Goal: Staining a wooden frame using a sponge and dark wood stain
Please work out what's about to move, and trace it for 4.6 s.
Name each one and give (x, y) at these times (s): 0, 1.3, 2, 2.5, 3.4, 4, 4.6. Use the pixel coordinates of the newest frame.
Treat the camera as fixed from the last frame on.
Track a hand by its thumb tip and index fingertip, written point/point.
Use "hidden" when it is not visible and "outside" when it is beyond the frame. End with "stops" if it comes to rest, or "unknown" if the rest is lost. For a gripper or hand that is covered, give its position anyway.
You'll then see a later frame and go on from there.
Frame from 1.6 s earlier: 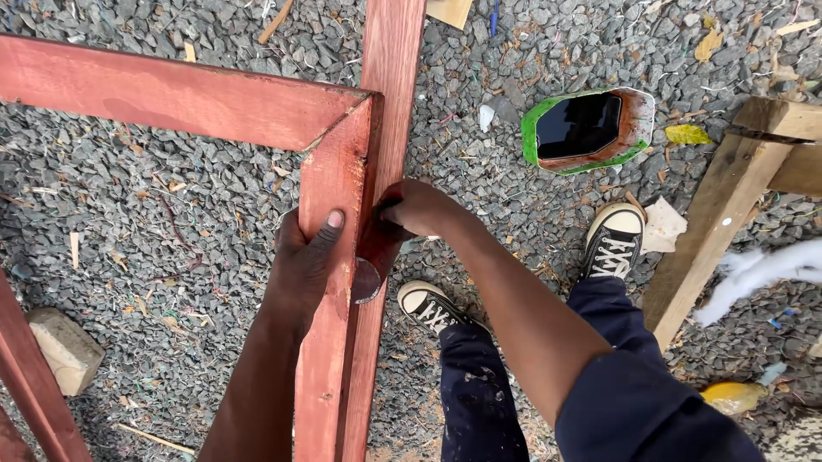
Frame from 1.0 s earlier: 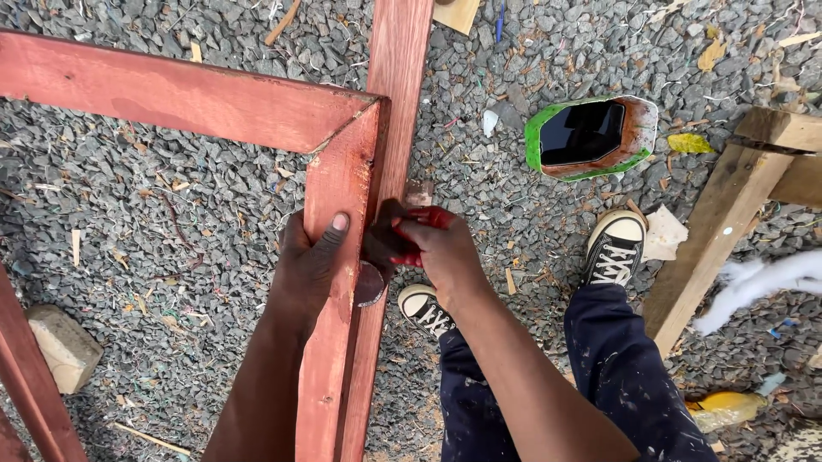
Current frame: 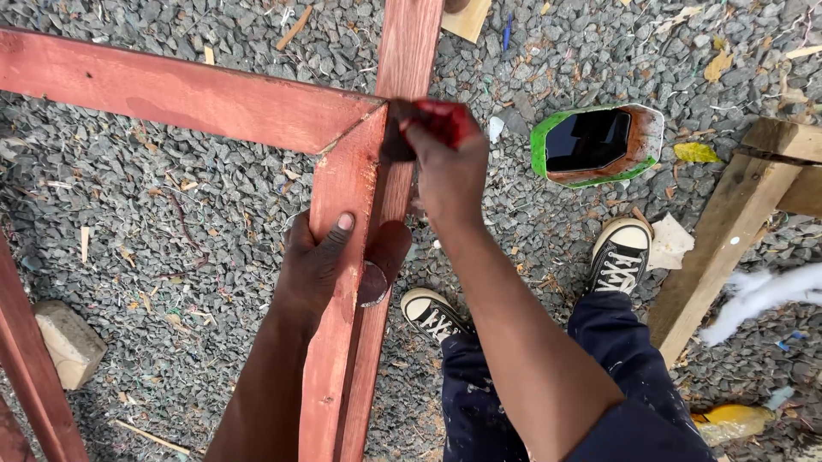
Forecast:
dark stain-soaked sponge: (402, 131) (404, 209) (414, 262) (406, 276) (527, 200) (594, 137) (587, 130)
left hand: (357, 211)/(339, 210) (371, 198)/(358, 211) (349, 206)/(340, 215) (341, 216)/(337, 216) (344, 221)/(335, 232) (617, 308)/(575, 292) (634, 303)/(617, 292)
right hand: (400, 120)/(412, 104) (407, 207)/(398, 197) (403, 260)/(404, 250) (403, 291)/(411, 270) (530, 198)/(530, 175) (598, 153)/(598, 137) (572, 154)/(600, 136)

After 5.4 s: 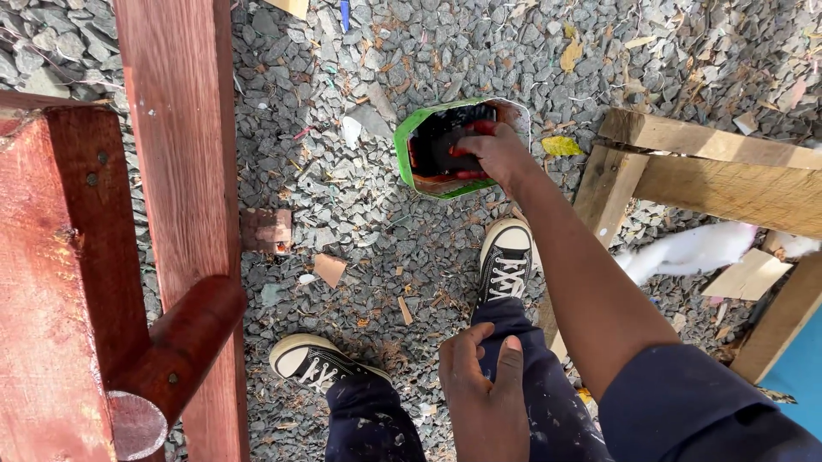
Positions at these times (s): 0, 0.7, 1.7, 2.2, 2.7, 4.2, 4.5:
dark stain-soaked sponge: (459, 150) (476, 125) (490, 113) (464, 128) (478, 155) (449, 130) (468, 138)
left hand: (510, 341)/(495, 327) (502, 345)/(488, 330) (502, 340)/(489, 329) (500, 337)/(487, 326) (503, 335)/(490, 325) (490, 336)/(484, 326) (477, 332)/(474, 325)
right hand: (453, 146)/(459, 137) (476, 147)/(477, 130) (470, 113)/(470, 65) (455, 149)/(464, 139) (465, 136)/(463, 125) (437, 129)/(458, 157) (448, 153)/(468, 124)

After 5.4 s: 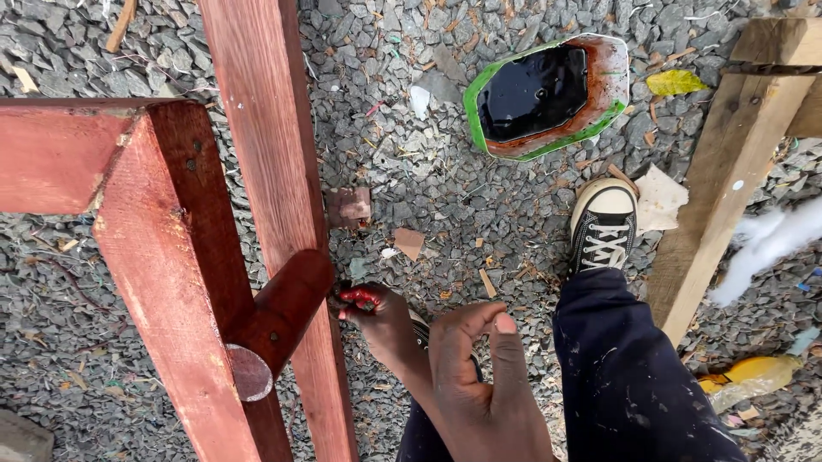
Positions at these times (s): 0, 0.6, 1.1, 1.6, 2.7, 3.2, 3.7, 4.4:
dark stain-soaked sponge: (339, 299) (331, 247) (328, 268) (336, 261) (349, 384) (346, 379) (330, 224) (536, 188)
left hand: (506, 319)/(503, 309) (479, 324)/(488, 313) (528, 299)/(531, 289) (490, 370)/(486, 343) outside outside (454, 427)/(444, 403) (669, 386)/(638, 349)
right hand: (335, 314)/(337, 296) (331, 260)/(330, 243) (325, 273)/(327, 259) (334, 267)/(332, 252) (348, 390)/(344, 372) (344, 355)/(337, 345) (341, 223)/(335, 205) (542, 196)/(546, 167)

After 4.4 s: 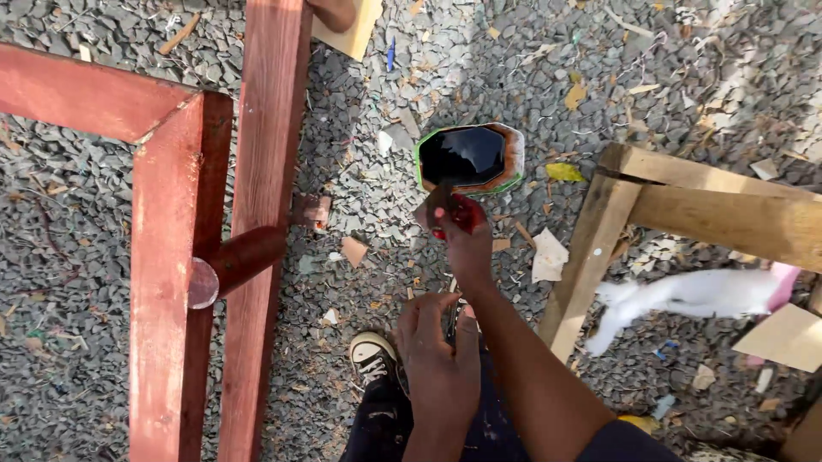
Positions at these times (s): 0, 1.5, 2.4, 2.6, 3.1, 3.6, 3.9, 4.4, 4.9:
dark stain-soaked sponge: (438, 208) hidden (575, 69) (593, 65) (611, 63) (603, 60) (603, 81) (610, 78) (614, 69)
green cut plastic stain container: (469, 159) (566, 72) (594, 63) stops
left hand: (467, 316)/(461, 300) (517, 143)/(511, 151) (559, 169)/(562, 181) (558, 171)/(560, 180) (541, 173)/(544, 179) stops
right hand: (439, 212)/(448, 196) (627, 52)/(620, 45) (576, 92)/(584, 94) (574, 78)/(601, 72) (646, 40)/(634, 53) (605, 51)/(606, 49) (602, 55)/(604, 61) (631, 47)/(624, 74) (634, 58)/(621, 37)

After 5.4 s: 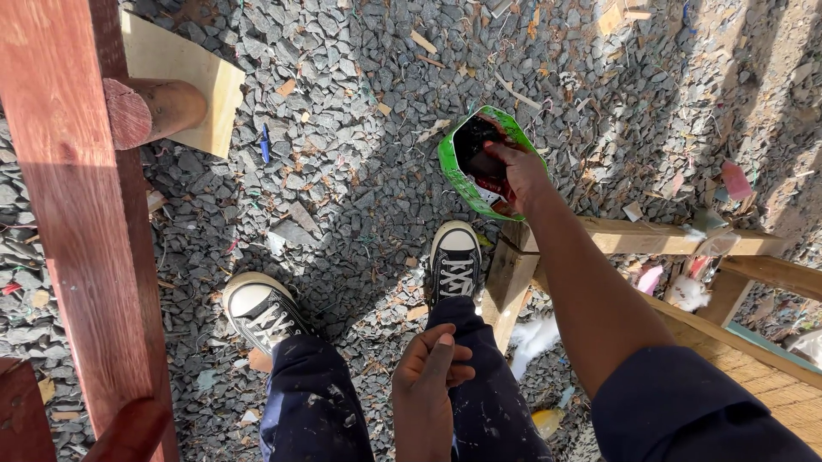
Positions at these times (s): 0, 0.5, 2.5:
dark stain-soaked sponge: (488, 164) (492, 126) (122, 177)
left hand: (443, 337)/(452, 326) (419, 321)/(426, 306) (245, 323)/(264, 304)
right hand: (485, 144)/(488, 148) (500, 106)/(521, 109) (157, 204)/(159, 180)

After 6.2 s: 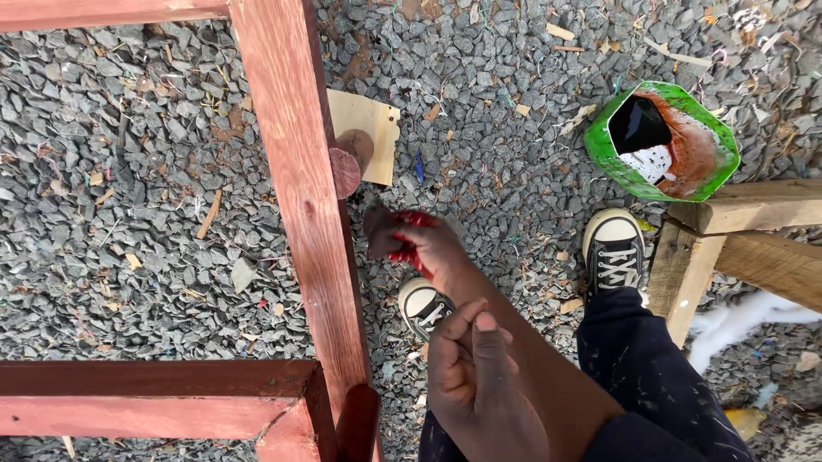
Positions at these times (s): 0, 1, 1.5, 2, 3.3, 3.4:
dark stain-soaked sponge: (380, 232) (421, 118) (347, 127) (338, 100) (328, 80) (326, 89)
left hand: (478, 317)/(483, 302) (538, 157)/(525, 141) (446, 169)/(450, 170) (422, 201)/(423, 206) (347, 154)/(345, 156) (347, 152)/(345, 154)
right hand: (390, 231)/(387, 219) (433, 115)/(425, 101) (358, 128)/(350, 121) (347, 145)/(351, 148) (324, 96)/(339, 88) (327, 85)/(323, 74)

